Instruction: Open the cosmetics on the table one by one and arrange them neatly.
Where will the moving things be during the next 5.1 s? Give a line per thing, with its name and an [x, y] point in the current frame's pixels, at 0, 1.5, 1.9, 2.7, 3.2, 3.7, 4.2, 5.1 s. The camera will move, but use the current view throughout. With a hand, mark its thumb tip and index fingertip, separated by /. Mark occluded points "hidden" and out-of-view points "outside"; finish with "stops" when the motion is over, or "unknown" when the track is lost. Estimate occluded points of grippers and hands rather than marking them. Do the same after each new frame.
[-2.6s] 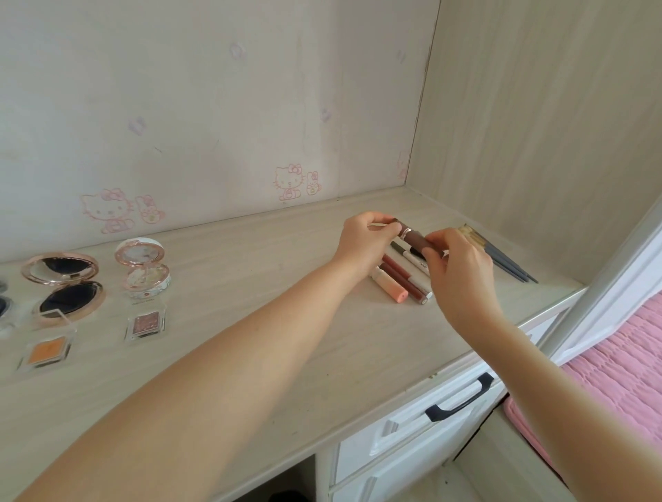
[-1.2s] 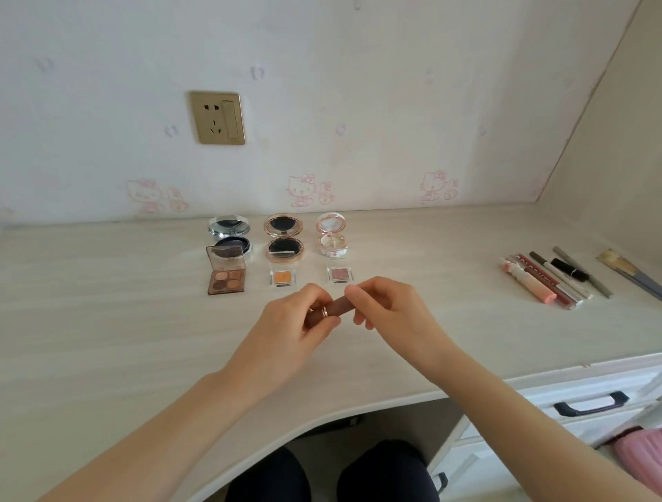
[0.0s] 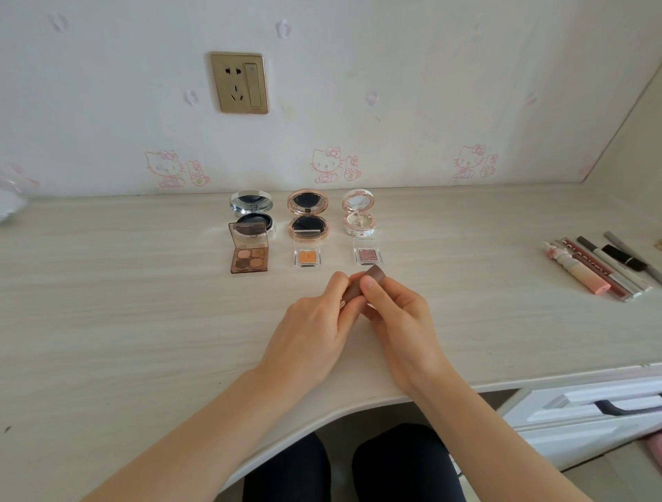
brown and rose-gold lipstick: [349, 295] [389, 238] [408, 207] [395, 210] stops
brown lipstick cap: [366, 279] [448, 247] [438, 221] [410, 213] stops
left hand: [366, 299]/[353, 296] [394, 232]/[397, 236] [413, 205]/[409, 207] [392, 205]/[392, 209] [391, 203]/[389, 207] [392, 202]/[391, 204] [419, 208]/[421, 196] [605, 244]/[603, 235]
right hand: [365, 280]/[346, 294] [446, 243]/[439, 239] [434, 220]/[433, 219] [411, 222]/[408, 209] [408, 221]/[404, 210] [420, 219]/[424, 204] [496, 246]/[495, 224] [660, 262]/[655, 254]

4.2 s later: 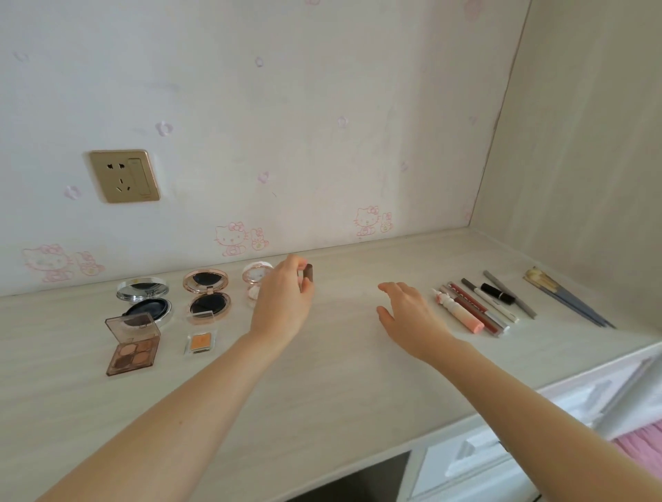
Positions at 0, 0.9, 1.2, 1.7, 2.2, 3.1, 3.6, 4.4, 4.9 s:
black lipstick: [507, 298] [507, 298] [508, 298] [503, 280] [467, 286] [326, 341] [260, 366] [250, 370] [239, 368]
black lipstick cap: [491, 291] [491, 291] [491, 289] [487, 275] [447, 280] [331, 315] [284, 355] [265, 366] [262, 369]
left hand: [303, 277]/[306, 265] [475, 285]/[475, 276] [484, 288]/[480, 284] [478, 272]/[482, 262] [442, 283]/[445, 276] [333, 326]/[332, 320] [283, 363]/[285, 351] [241, 373]/[241, 373] [260, 378]/[246, 373]
right hand: [381, 302]/[380, 281] [518, 295]/[516, 287] [508, 297]/[508, 293] [508, 284]/[504, 275] [471, 289]/[471, 282] [346, 347]/[336, 345] [297, 354]/[289, 347] [261, 370]/[252, 360] [267, 368]/[252, 359]

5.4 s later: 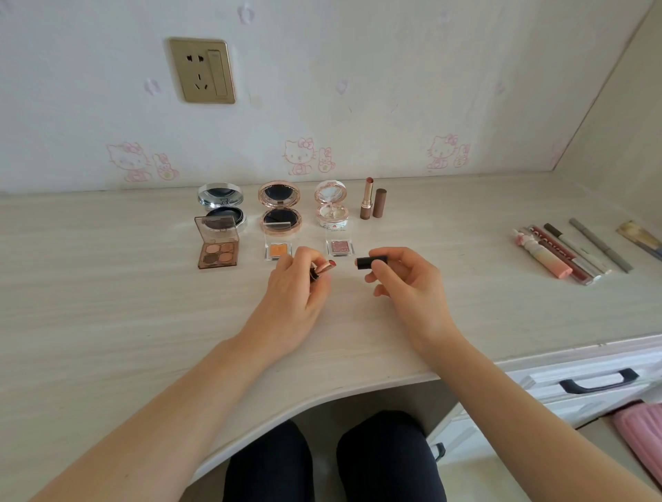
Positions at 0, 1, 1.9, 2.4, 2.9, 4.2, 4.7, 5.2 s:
black lipstick: [321, 270] [391, 219] [370, 216] stops
black lipstick cap: [371, 262] [416, 226] [385, 218] stops
white bunny-shaped lip gloss cap: [526, 241] [526, 241] [526, 241] [526, 241] [526, 241] [526, 241] [530, 243] [510, 243]
left hand: [327, 273]/[328, 267] [396, 213]/[392, 214] [370, 214]/[368, 212] [366, 217]/[367, 210] [362, 216]/[366, 214] [501, 250]/[504, 240] [506, 237]/[520, 232] [500, 246]/[499, 246]
right hand: [377, 264]/[371, 254] [417, 223]/[422, 215] [385, 222]/[387, 214] [384, 221]/[383, 216] [391, 221]/[390, 215] [576, 267]/[571, 258] [561, 261]/[566, 265] [571, 254]/[568, 246]

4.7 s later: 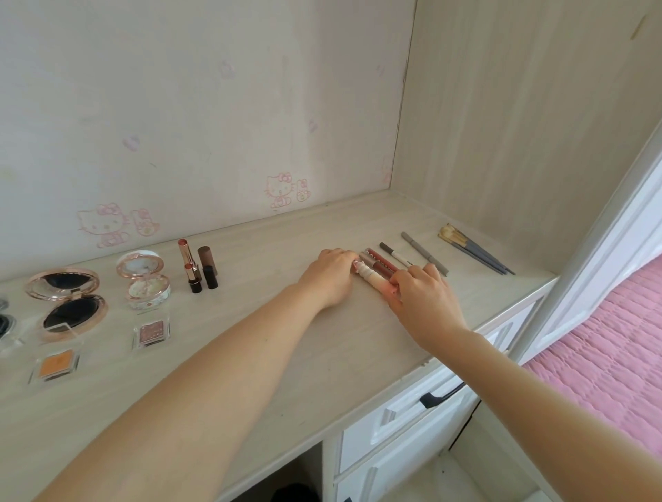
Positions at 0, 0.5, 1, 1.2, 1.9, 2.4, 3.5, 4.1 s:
peach-pink lip gloss tube: [383, 286] [372, 279] [297, 308] [232, 325] [99, 385] [94, 400] [92, 419] [93, 414]
white bunny-shaped lip gloss cap: [363, 269] [340, 276] [261, 285] [197, 291] [97, 330] [140, 346] [150, 363] [154, 361]
left hand: [341, 268]/[356, 259] [332, 281]/[332, 280] [246, 295]/[254, 286] [187, 300]/[201, 293] [113, 374]/[106, 331] [107, 412]/[103, 387] [112, 420]/[106, 401] [110, 418]/[100, 401]
right hand: [385, 283]/[394, 284] [385, 278]/[384, 269] [308, 324]/[310, 306] [236, 346]/[246, 326] [102, 400]/[121, 391] [92, 390]/[118, 387] [113, 392]/[120, 352] [105, 393]/[127, 371]

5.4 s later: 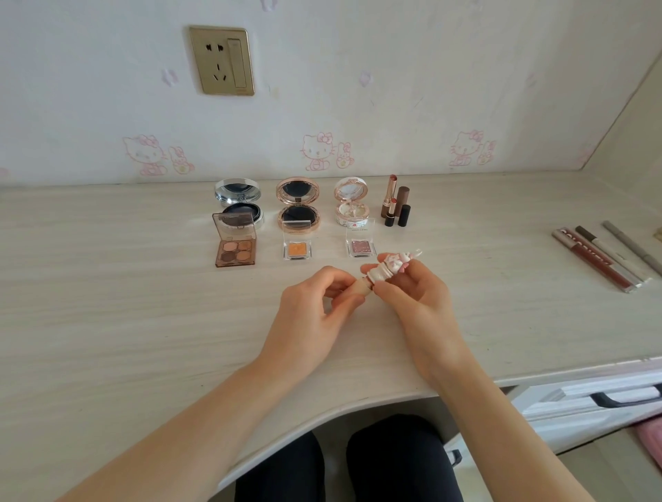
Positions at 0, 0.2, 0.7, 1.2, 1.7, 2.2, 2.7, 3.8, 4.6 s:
peach-pink lip gloss tube: [356, 290] [358, 291] [357, 286] [359, 288] [363, 293] [388, 290] [427, 282] [401, 272] [404, 273]
white bunny-shaped lip gloss cap: [393, 266] [400, 266] [394, 259] [400, 261] [406, 262] [418, 240] [438, 233] [388, 232] [390, 238]
left hand: [365, 295]/[358, 283] [366, 296]/[359, 283] [364, 293]/[360, 282] [365, 297]/[359, 283] [374, 303]/[362, 289] [406, 302]/[398, 275] [435, 308]/[454, 281] [408, 282]/[412, 272] [412, 282]/[414, 274]
right hand: [373, 279]/[375, 265] [373, 277]/[381, 271] [375, 275]/[382, 253] [380, 269]/[379, 266] [383, 266]/[387, 251] [401, 248]/[412, 239] [428, 231]/[433, 231] [383, 235]/[397, 244] [429, 241]/[427, 236]

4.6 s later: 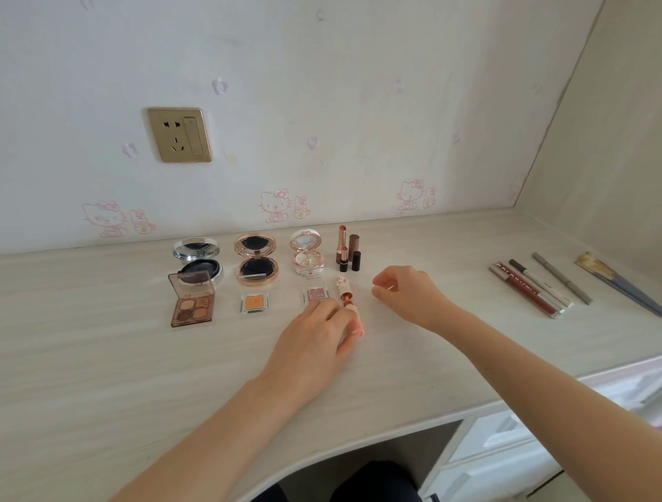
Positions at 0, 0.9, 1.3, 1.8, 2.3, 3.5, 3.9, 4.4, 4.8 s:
reddish-brown lip gloss with metallic cap: [524, 291] [524, 291] [522, 291] [509, 294] [491, 298] [338, 290] [308, 331] [308, 347] [305, 349]
left hand: [358, 327]/[361, 319] [492, 280]/[496, 269] [500, 277]/[504, 271] [482, 279]/[488, 276] [469, 285]/[472, 283] [349, 288]/[355, 281] [302, 339]/[313, 318] [299, 359]/[301, 345] [296, 361]/[296, 346]
right hand: [376, 285]/[375, 280] [553, 310]/[545, 299] [544, 306]/[543, 298] [532, 302]/[533, 294] [522, 313]/[521, 307] [367, 329]/[359, 330] [335, 310]/[330, 320] [333, 338]/[322, 341] [342, 325]/[328, 352]

